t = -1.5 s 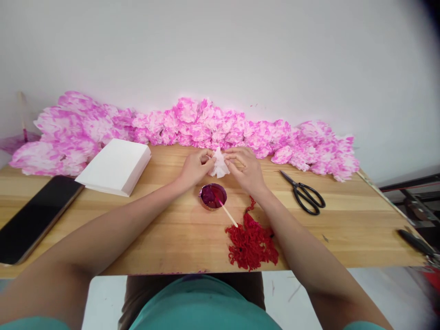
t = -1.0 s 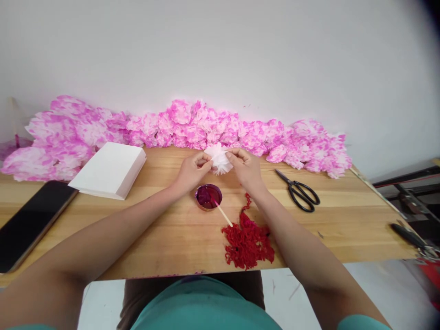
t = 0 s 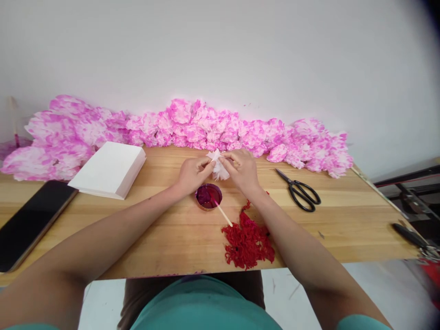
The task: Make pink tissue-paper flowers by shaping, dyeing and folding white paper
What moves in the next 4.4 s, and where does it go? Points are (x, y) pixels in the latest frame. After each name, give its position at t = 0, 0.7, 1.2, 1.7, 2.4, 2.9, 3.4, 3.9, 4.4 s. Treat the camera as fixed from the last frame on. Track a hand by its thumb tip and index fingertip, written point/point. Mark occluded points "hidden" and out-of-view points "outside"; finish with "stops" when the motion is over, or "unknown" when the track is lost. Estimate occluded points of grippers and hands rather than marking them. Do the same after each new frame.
white tissue-paper flower: (218, 165) (217, 163) (218, 167) (217, 161) (217, 160) (214, 156) stops
right hand: (220, 158)/(220, 158) (224, 155)/(222, 157) (218, 159)/(217, 160) (225, 154)/(222, 158) (222, 156)/(221, 160) (240, 145)/(234, 154) (218, 159)/(221, 163) (223, 156)/(224, 161) (241, 144)/(238, 153)

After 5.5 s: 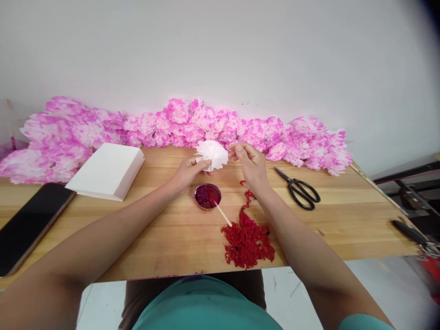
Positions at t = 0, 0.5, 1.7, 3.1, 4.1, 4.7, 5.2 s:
white tissue-paper flower: (212, 155) (211, 153) (222, 151) (216, 155) (209, 156) (207, 155) (219, 160)
left hand: (214, 163)/(212, 173) (215, 160)/(212, 173) (209, 158)/(216, 160) (209, 162)/(209, 169) (209, 156)/(207, 173) (202, 149)/(204, 170) (214, 160)/(213, 164)
right hand: (233, 147)/(228, 151) (216, 160)/(218, 165) (228, 151)/(229, 155) (222, 157)/(223, 158) (213, 168)/(212, 159) (214, 167)/(212, 157) (226, 153)/(225, 159)

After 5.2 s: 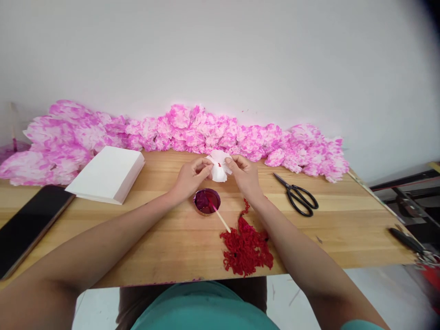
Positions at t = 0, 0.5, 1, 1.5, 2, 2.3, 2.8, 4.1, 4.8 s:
white tissue-paper flower: (219, 166) (218, 166) (217, 166) (217, 167) (214, 162) (213, 162) (212, 162) (214, 166) (209, 168)
right hand: (226, 159)/(225, 164) (221, 163)/(219, 166) (223, 161)/(221, 163) (224, 160)/(222, 163) (217, 168)/(216, 168) (216, 169)/(218, 166) (218, 170)/(219, 167) (226, 161)/(226, 149) (215, 174)/(214, 167)

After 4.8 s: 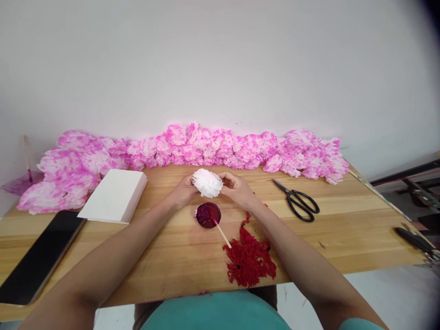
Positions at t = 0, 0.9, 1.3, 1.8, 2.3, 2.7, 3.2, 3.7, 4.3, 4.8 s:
white tissue-paper flower: (208, 183) (207, 184) (205, 186) (209, 189) (207, 188) (206, 188) (204, 193) (206, 180) stops
left hand: (213, 187)/(213, 183) (209, 184)/(211, 181) (209, 188)/(209, 185) (211, 191)/(212, 186) (210, 187)/(208, 180) (210, 187)/(206, 180) (208, 186)/(205, 182) (204, 181)/(203, 176) (207, 184)/(209, 181) (204, 182)/(208, 177)
right hand: (213, 189)/(212, 181) (217, 190)/(213, 184) (216, 191)/(215, 187) (216, 187)/(208, 181) (215, 189)/(209, 177) (217, 186)/(214, 182) (208, 188)/(203, 188) (216, 186)/(212, 184) (217, 190)/(211, 179) (213, 190)/(208, 177)

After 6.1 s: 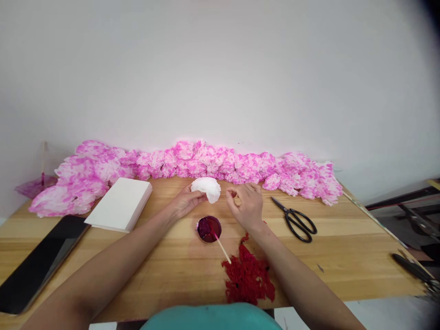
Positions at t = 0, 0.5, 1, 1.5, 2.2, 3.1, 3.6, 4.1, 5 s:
wooden dye stick with red tip: (221, 246) (221, 246) (221, 246) (221, 246) (221, 246) (216, 248) (209, 248) (224, 230) (242, 203)
left hand: (206, 193)/(207, 180) (207, 193)/(208, 181) (208, 195)/(210, 187) (212, 198)/(213, 190) (206, 196)/(206, 182) (206, 194)/(205, 190) stops
right hand: (228, 193)/(226, 194) (223, 193)/(221, 195) (217, 199)/(218, 199) (221, 197)/(224, 206) (241, 239)/(228, 225) (218, 246)/(209, 216) (208, 251)/(203, 216) (219, 232)/(217, 235) (262, 185)/(254, 196)

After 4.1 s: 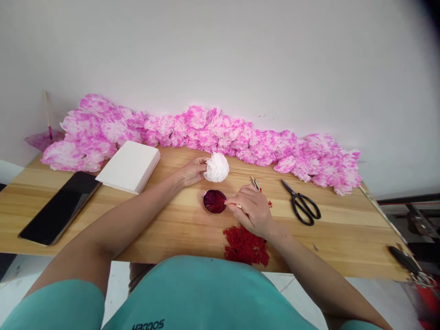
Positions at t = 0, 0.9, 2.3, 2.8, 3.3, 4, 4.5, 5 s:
wooden dye stick with red tip: (232, 204) (256, 180) (246, 160) (254, 160) (245, 162) (243, 164) (245, 191) (237, 190)
right hand: (227, 205)/(225, 207) (283, 164)/(270, 175) (268, 159)/(257, 159) (276, 159)/(265, 159) (263, 162)/(255, 161) (265, 163)/(253, 163) (273, 177)/(255, 187) (247, 178)/(240, 190)

